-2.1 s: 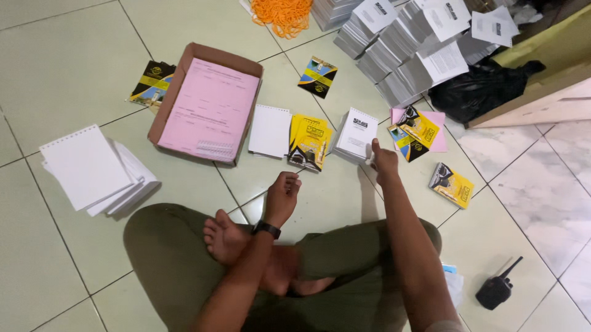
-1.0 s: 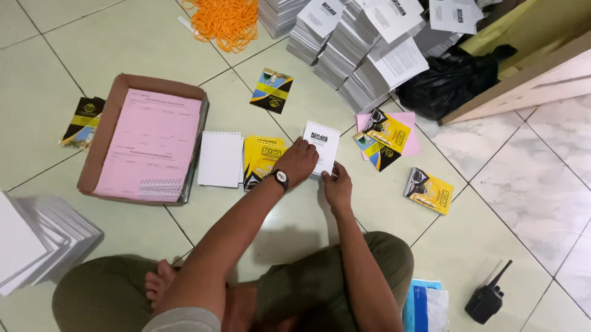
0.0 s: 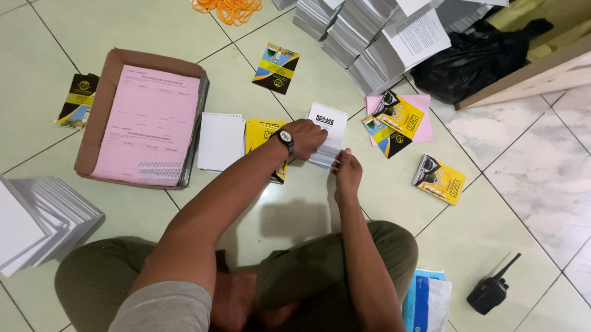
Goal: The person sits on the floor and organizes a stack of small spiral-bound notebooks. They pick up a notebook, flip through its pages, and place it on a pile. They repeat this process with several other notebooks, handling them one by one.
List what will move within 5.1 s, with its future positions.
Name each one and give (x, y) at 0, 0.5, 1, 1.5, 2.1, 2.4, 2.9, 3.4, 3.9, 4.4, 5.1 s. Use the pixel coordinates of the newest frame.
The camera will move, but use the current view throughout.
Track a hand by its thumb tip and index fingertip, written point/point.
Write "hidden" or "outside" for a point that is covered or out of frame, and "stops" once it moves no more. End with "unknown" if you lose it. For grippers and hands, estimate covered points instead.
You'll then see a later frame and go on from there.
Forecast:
white notebook page block with black title: (327, 131) (327, 130) (328, 130) (329, 129) (326, 128) (335, 126) (361, 123) (266, 205) (246, 205) (242, 205) (248, 213)
white notebook page block with black title: hidden hidden hidden hidden (305, 148) (305, 148) (317, 140) stops
left hand: (314, 149)/(318, 137) (317, 149)/(320, 133) (318, 149)/(317, 136) (318, 150)/(316, 137) (315, 187)/(320, 171) (308, 204)/(320, 182) (308, 179)/(315, 159) (252, 198)/(242, 192) (259, 230)/(255, 214) (252, 231)/(251, 219) (252, 228)/(245, 216)
right hand: (350, 149)/(338, 152) (347, 149)/(339, 152) (349, 149)/(337, 151) (347, 145)/(335, 145) (336, 139)/(334, 139) (348, 140)/(343, 139) (370, 148)/(370, 130) (273, 218)/(277, 202) (256, 217)/(262, 209) (275, 202)/(262, 214) (278, 202)/(270, 212)

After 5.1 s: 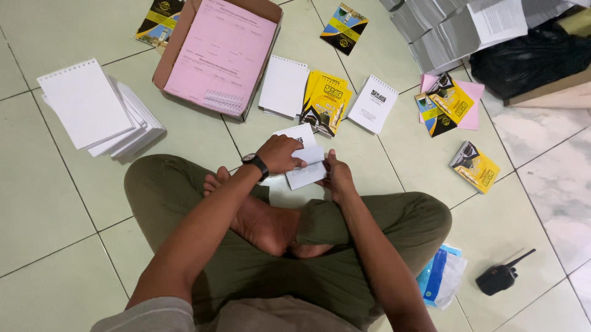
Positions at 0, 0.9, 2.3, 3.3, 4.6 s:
right hand: (331, 149)/(318, 161) (331, 150)/(319, 160) (330, 151)/(318, 161) (319, 161)/(318, 161) (308, 164)/(318, 165)

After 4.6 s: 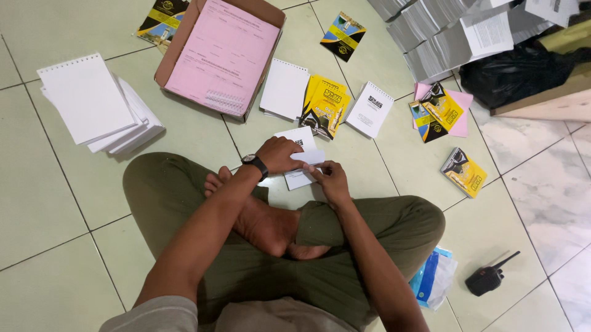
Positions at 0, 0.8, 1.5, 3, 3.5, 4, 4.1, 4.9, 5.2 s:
white notebook page block with black title: (299, 156) (300, 156) (300, 157) (299, 154) (279, 127) (312, 165) (313, 166) (297, 164) (295, 167)
white notebook page block with black title: hidden hidden hidden hidden (288, 171) (321, 162) stops
left hand: (307, 166)/(301, 161) (307, 166)/(302, 160) (307, 167)/(303, 159) (301, 166)/(300, 156) (263, 138)/(265, 117) (308, 200)/(315, 186) (310, 193)/(309, 165) (281, 166)/(281, 152) (292, 161)/(285, 135)
right hand: (307, 165)/(316, 166) (314, 167)/(318, 167) (314, 168)/(319, 167) (312, 170)/(315, 161) (309, 160)/(302, 153) (318, 165)/(315, 151) (320, 168)/(319, 150) (307, 175)/(306, 165) (299, 178)/(308, 186)

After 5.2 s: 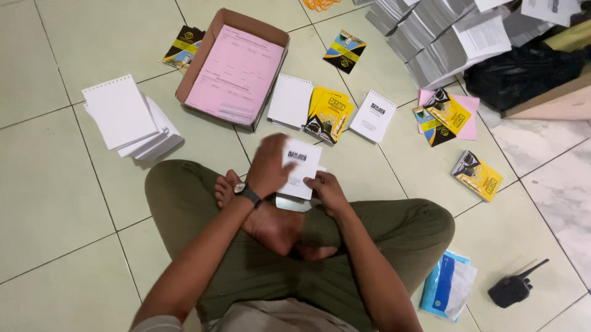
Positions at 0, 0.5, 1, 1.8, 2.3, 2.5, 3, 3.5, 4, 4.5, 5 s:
left hand: (295, 162)/(288, 138) (298, 191)/(300, 179) (305, 177)/(301, 174) (303, 170)/(300, 166) (303, 169)/(300, 165) (303, 167)/(300, 165) (303, 169)/(301, 166) (302, 171)/(300, 165) (301, 169)/(300, 167) (300, 169)/(297, 170) (299, 170)/(297, 171)
right hand: (304, 179)/(313, 186) (305, 183)/(307, 187) (330, 162)/(318, 174) (324, 161)/(315, 174) stops

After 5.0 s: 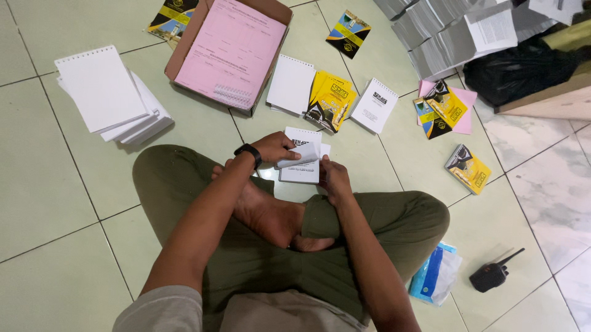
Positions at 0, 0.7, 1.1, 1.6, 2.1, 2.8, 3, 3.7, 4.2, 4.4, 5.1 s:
white notebook page block with black title: (302, 149) (302, 149) (304, 150) (307, 149) (311, 152) (329, 148) (337, 146) (312, 148) (309, 147) (314, 153) (323, 146)
white notebook page block with black title: hidden hidden hidden hidden (296, 173) (299, 159) (302, 158) (316, 169) stops
left hand: (299, 158)/(295, 159) (299, 158)/(295, 159) (299, 158)/(296, 156) (303, 156)/(304, 157) (290, 138)/(288, 139) (286, 153)/(287, 143) (290, 145)/(291, 141) (296, 150)/(295, 138) (296, 150)/(286, 139) (287, 150)/(276, 137) (275, 136)/(277, 154)
right hand: (322, 152)/(316, 162) (323, 153)/(316, 162) (322, 152)/(318, 161) (331, 146)/(317, 154) (316, 162)/(317, 156) (336, 163)/(332, 146) (337, 164)/(334, 145) (320, 162)/(321, 152) (326, 151)/(328, 145) (331, 152)/(331, 143) (342, 151)/(346, 141)

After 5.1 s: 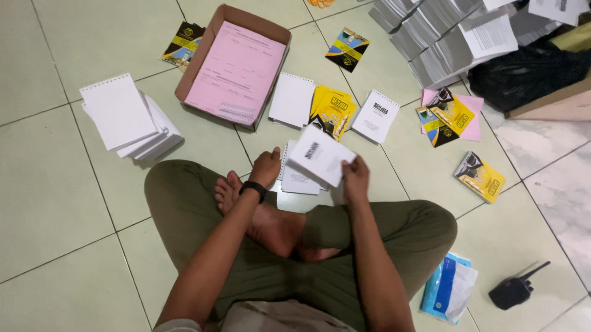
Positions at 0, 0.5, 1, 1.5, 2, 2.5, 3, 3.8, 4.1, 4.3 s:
white notebook page block with black title: (320, 156) (345, 158) (339, 164) (339, 165) (310, 163) (310, 156) stops
white notebook page block with black title: (376, 116) (376, 116) (376, 116) (376, 116) (376, 116) (376, 116) (381, 112) (397, 110) (388, 120) (390, 122)
left hand: (276, 148)/(279, 165) (286, 148)/(279, 154) (287, 151)/(283, 156) (287, 154)/(285, 155) (285, 159)/(281, 148) (325, 142)/(329, 124) (383, 122)/(366, 108) (384, 112)/(380, 90) (374, 122)/(375, 99) (372, 128)/(377, 108)
right hand: (342, 161)/(346, 151) (363, 164)/(371, 151) (352, 168)/(355, 155) (354, 167)/(360, 154) (333, 163)/(336, 155) (389, 127)/(398, 129) (386, 132)/(390, 135) (392, 131)/(405, 118) (381, 135)/(399, 116) (385, 127)/(416, 103)

